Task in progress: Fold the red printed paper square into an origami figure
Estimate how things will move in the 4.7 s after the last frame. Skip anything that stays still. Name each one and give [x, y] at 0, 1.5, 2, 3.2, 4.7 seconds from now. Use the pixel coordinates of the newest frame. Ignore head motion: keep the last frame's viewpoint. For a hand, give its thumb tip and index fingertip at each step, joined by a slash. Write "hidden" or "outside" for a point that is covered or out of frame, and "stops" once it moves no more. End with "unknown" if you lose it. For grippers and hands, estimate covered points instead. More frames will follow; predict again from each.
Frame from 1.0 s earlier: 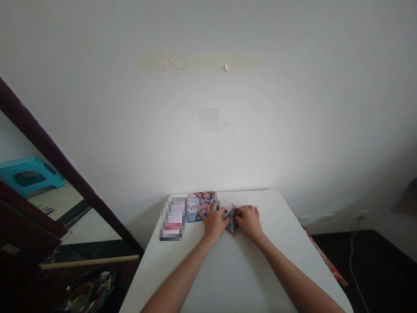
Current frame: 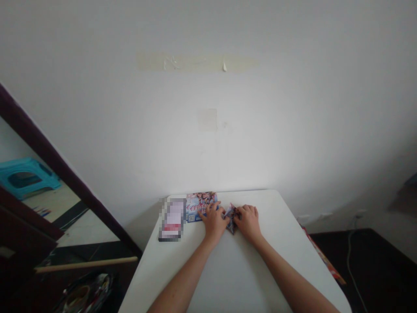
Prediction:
left hand: [226, 218]/[225, 216] [226, 217]/[226, 214] [225, 217]/[226, 214] [233, 230]/[226, 214] [233, 230]/[226, 214]

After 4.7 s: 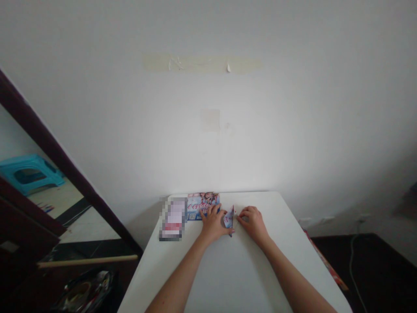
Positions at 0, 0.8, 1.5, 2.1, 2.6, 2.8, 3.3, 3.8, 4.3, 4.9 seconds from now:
red printed origami paper: [231, 219] [232, 220] [234, 222] [231, 229] stops
left hand: [234, 232]/[227, 215] [234, 233]/[228, 217] [236, 234]/[229, 219] [228, 215]/[230, 214] [227, 215]/[229, 215] [226, 213]/[229, 213] [229, 216]/[229, 217] stops

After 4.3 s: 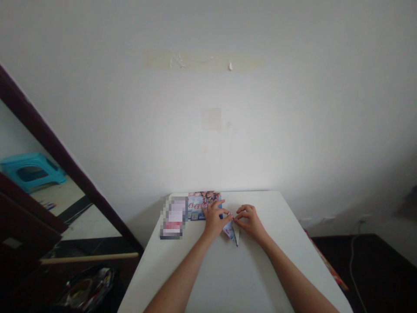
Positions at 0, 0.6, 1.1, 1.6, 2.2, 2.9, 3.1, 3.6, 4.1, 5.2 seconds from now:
red printed origami paper: [232, 230] [232, 230] [233, 230] [232, 230] [227, 226] [233, 218] [236, 216] [235, 217] [235, 219] [233, 221]
left hand: [230, 216]/[230, 216] [230, 215]/[232, 216] [230, 214]/[232, 215] [229, 214]/[231, 215] [225, 209]/[226, 209] [225, 209]/[226, 207] [225, 212]/[227, 210] [226, 217]/[228, 213] [228, 218]/[228, 215] [229, 219]/[227, 218]
right hand: [234, 220]/[235, 221] [234, 218]/[236, 219] [234, 218]/[235, 218] [234, 218]/[235, 218] [236, 221]/[236, 222] [239, 215]/[239, 216] [243, 211]/[242, 213] [242, 213]/[242, 214] [240, 215]/[239, 215] [239, 219]/[238, 217]

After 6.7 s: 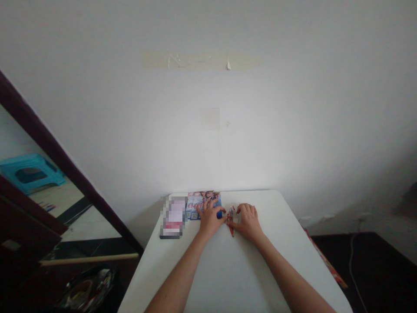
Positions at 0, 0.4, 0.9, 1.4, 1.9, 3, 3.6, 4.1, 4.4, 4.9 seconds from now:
red printed origami paper: [232, 219] [232, 219] [232, 220] [233, 220] [233, 223] [234, 227] [236, 229] [236, 226] stops
left hand: [226, 217]/[224, 213] [226, 218]/[224, 213] [226, 219]/[224, 214] [227, 218]/[226, 215] [229, 221]/[227, 218] [230, 221]/[230, 221] [231, 224]/[232, 223] [230, 221]/[230, 221] [229, 219]/[230, 219] [229, 218]/[229, 218]
right hand: [231, 222]/[238, 213] [233, 226]/[238, 213] [235, 236]/[237, 214] [240, 216]/[239, 217] [239, 218]/[238, 219] [237, 215]/[237, 213] [237, 213]/[238, 215] [238, 212]/[237, 214] [237, 215]/[237, 216] [236, 215]/[236, 217]

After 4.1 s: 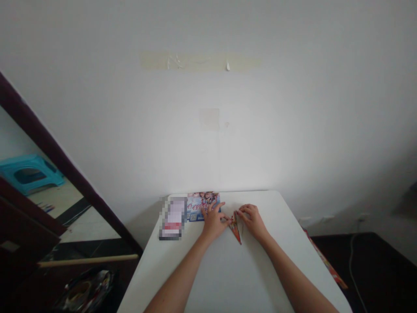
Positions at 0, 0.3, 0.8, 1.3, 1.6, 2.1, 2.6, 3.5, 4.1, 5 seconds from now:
left hand: [230, 222]/[230, 222] [229, 219]/[230, 219] [229, 219]/[229, 219] [229, 219]/[230, 219] [228, 218]/[229, 218] [228, 218]/[229, 218] [228, 217]/[230, 217] [228, 216]/[229, 217] [228, 214]/[229, 214] [228, 220]/[228, 217]
right hand: [238, 213]/[237, 214] [237, 216]/[237, 217] [237, 216]/[236, 218] [236, 217]/[237, 218] [236, 218]/[236, 219] [236, 219]/[236, 220] [235, 220]/[236, 221] [234, 222]/[235, 223] [234, 223]/[234, 223] [237, 219]/[236, 217]

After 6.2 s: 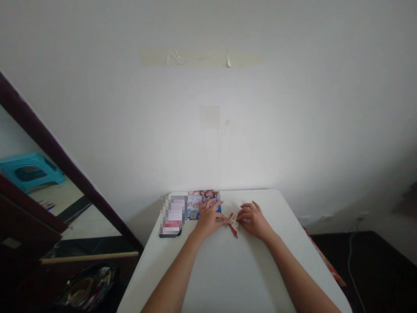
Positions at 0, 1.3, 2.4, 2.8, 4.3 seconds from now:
left hand: [228, 222]/[228, 221] [230, 215]/[230, 217] [228, 213]/[229, 213] [228, 215]/[229, 212] [232, 222]/[229, 216]
right hand: [241, 222]/[236, 222] [236, 215]/[235, 213] [237, 214]/[235, 212] [238, 214]/[235, 212] [238, 219]/[236, 213]

